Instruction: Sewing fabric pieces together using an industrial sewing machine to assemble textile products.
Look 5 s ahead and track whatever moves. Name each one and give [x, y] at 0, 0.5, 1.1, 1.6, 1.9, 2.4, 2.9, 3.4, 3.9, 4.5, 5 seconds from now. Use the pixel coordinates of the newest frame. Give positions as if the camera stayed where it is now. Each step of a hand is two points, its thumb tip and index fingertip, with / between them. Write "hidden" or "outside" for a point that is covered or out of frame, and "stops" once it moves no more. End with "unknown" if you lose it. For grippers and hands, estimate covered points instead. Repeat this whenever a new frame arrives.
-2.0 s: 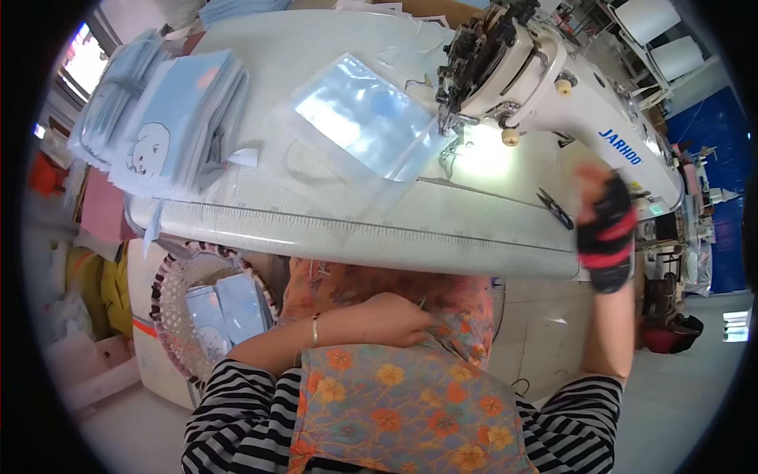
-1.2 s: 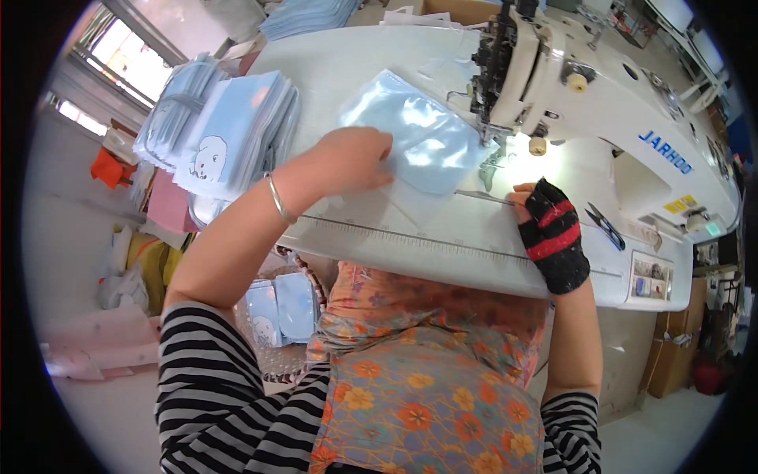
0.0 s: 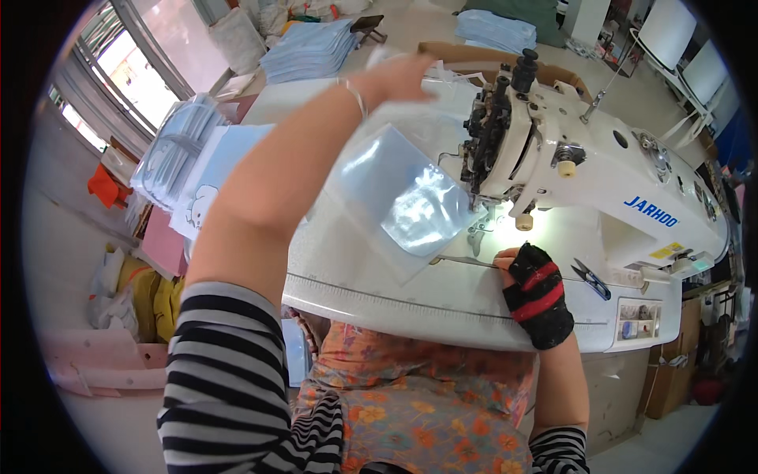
light blue panel with clear plastic cover: [405, 197] [405, 197] [390, 189] [428, 234] [424, 221] [428, 244] [425, 227] [427, 245] [432, 225] stops
clear plastic trimming strips: [397, 69] [420, 27] hidden hidden hidden hidden hidden hidden hidden hidden hidden
left hand: [434, 99]/[435, 58] [422, 46]/[426, 30] [447, 222]/[445, 187] [446, 293]/[469, 261] [458, 238]/[460, 209] [462, 266]/[468, 235] [456, 229]/[459, 201] [459, 255]/[466, 229] [460, 223]/[462, 198] [467, 245]/[470, 215] [455, 241]/[460, 216]
right hand: [505, 270]/[500, 266] [490, 280]/[486, 275] [506, 258]/[501, 256] [507, 260]/[499, 249] [493, 272]/[479, 256] [494, 265]/[483, 260] [487, 245]/[474, 235] [489, 249]/[476, 238] [489, 241]/[479, 221] [496, 243]/[481, 229] [493, 254]/[476, 239]

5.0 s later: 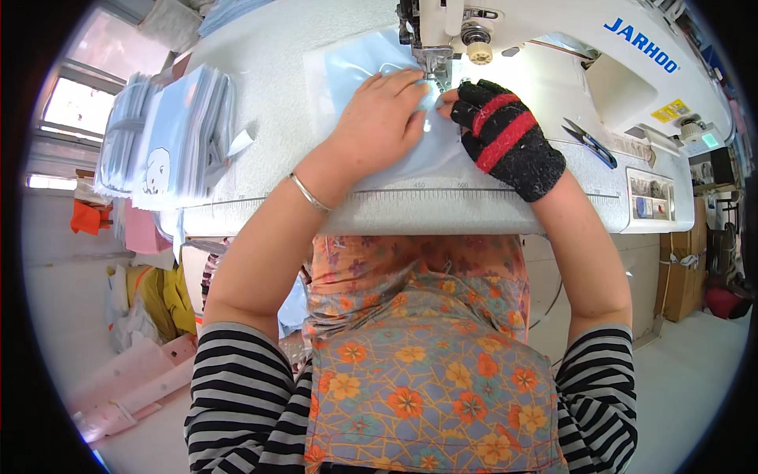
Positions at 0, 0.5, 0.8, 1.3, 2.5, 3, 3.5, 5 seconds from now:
light blue panel with clear plastic cover: [388, 101] [386, 102] [385, 101] [377, 80] [374, 49] [348, 115] [358, 126] [384, 123]
left hand: [423, 116]/[423, 89] [360, 90]/[372, 72] [425, 164]/[434, 137] [415, 147]/[429, 125] [404, 100]/[426, 82] [409, 111]/[414, 97] [422, 133]/[426, 102] [414, 118]/[417, 99]
right hand: [470, 124]/[446, 110] [480, 128]/[450, 117] [477, 136]/[452, 129] [477, 139]/[444, 117] [464, 121]/[444, 105] [466, 115]/[445, 101] [468, 133]/[439, 109] [460, 123]/[443, 99]

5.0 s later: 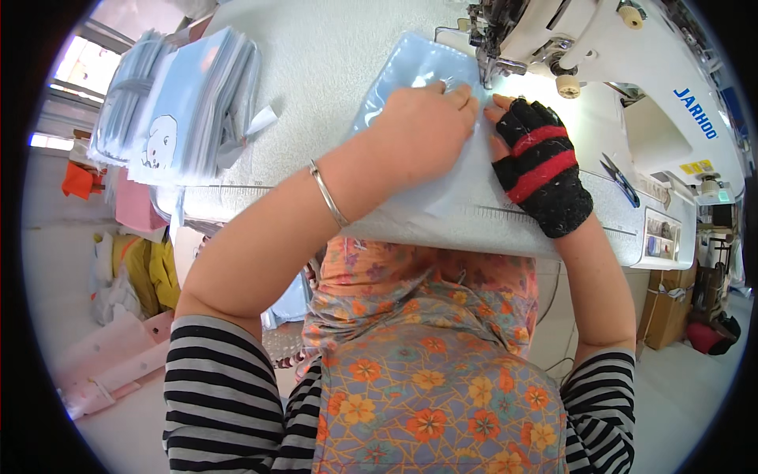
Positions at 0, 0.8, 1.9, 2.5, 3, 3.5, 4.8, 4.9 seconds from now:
light blue panel with clear plastic cover: [424, 124] [433, 88] [399, 89] [408, 119] [405, 114] [410, 68] [253, 278] [251, 283]
left hand: [458, 125]/[462, 105] [462, 144]/[470, 127] [449, 118]/[461, 96] [479, 150]/[475, 99] [476, 150]/[474, 101] [461, 135]/[474, 108] [282, 306]/[278, 282] [276, 304]/[270, 282]
right hand: [504, 139]/[491, 111] [501, 149]/[489, 126] [497, 140]/[476, 113] [496, 146]/[485, 109] [503, 145]/[487, 109] [508, 148]/[487, 118] [538, 108]/[525, 99] [536, 107]/[523, 97]

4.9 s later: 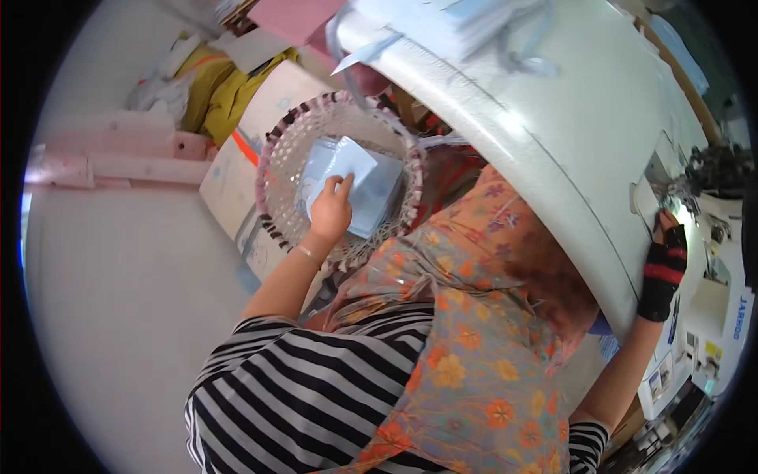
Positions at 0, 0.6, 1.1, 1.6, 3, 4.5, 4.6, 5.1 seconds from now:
light blue panel with clear plastic cover: [346, 169] [325, 180] [325, 180] [325, 180] hidden hidden hidden hidden
light blue plastic-covered panel with white cartoon animal: [432, 12] [432, 12] outside outside [571, 200] [576, 194] [578, 196] [588, 190]
left hand: [347, 205]/[359, 182] [359, 112]/[357, 102] outside outside [620, 218]/[638, 211] [626, 183]/[639, 179] [618, 212]/[636, 206] [599, 257]/[627, 244]
right hand: [661, 227]/[658, 213] [657, 231]/[655, 220] [651, 228]/[650, 216] [650, 229]/[648, 218] [617, 258]/[624, 239] [630, 251]/[634, 228] stops

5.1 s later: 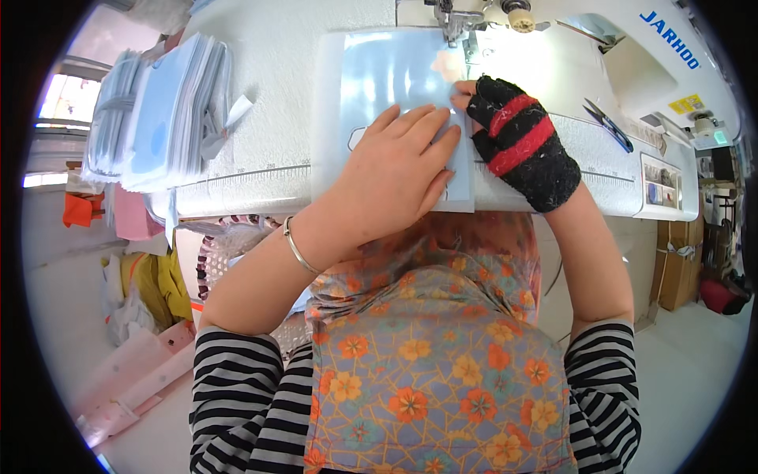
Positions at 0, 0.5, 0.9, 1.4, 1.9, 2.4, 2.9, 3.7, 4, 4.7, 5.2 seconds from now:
light blue plastic-covered panel with white cartoon animal: [397, 121] [393, 87] [382, 41] [382, 14] [378, 17] [355, 79] [366, 95] [367, 82] [361, 54] [362, 81] [394, 92]
left hand: [441, 173]/[456, 131] [436, 151]/[453, 120] [426, 104]/[438, 89] [420, 70]/[437, 55] [421, 61]/[433, 46] [426, 102]/[437, 66] [433, 102]/[435, 67] [432, 90]/[437, 63] [420, 76]/[438, 59] [419, 78]/[430, 57] [450, 112]/[443, 69]
right hand: [482, 119]/[457, 100] [475, 131]/[457, 97] [482, 110]/[457, 86] [474, 98]/[453, 71] [477, 95]/[456, 72] [479, 97]/[454, 73] [475, 104]/[452, 65] [478, 110]/[455, 78] [460, 107]/[450, 75] [464, 102]/[451, 68] [475, 90]/[459, 71]

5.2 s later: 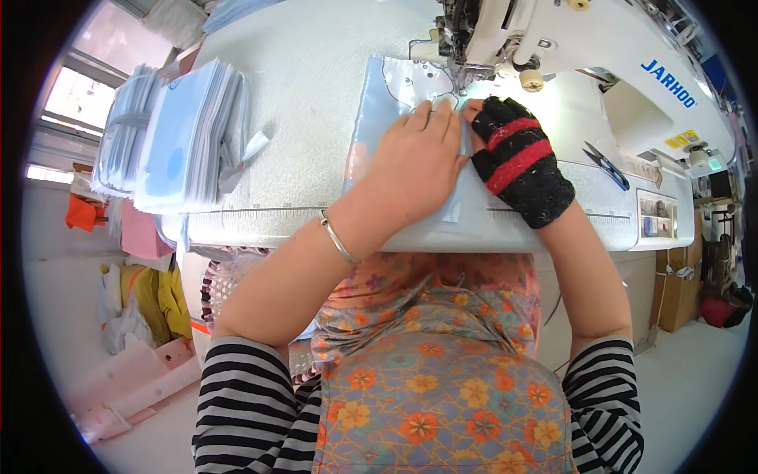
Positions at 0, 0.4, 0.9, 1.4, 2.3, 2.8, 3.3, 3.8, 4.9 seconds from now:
light blue plastic-covered panel with white cartoon animal: [406, 136] [412, 116] [408, 64] [408, 52] [400, 58] [388, 127] [390, 128] [384, 105] [358, 67]
left hand: [459, 157]/[453, 114] [451, 161]/[453, 128] [435, 126]/[447, 112] [429, 110]/[448, 96] [422, 109]/[435, 96] [446, 144]/[450, 114] [452, 140]/[455, 104] [443, 145]/[453, 117] [365, 102]/[373, 87]
right hand: [482, 135]/[468, 117] [479, 154]/[469, 127] [480, 147]/[465, 121] [477, 148]/[463, 117] [478, 139]/[471, 112] [485, 126]/[478, 101] [483, 147]/[465, 118] [481, 161]/[464, 122] [486, 133]/[471, 118]

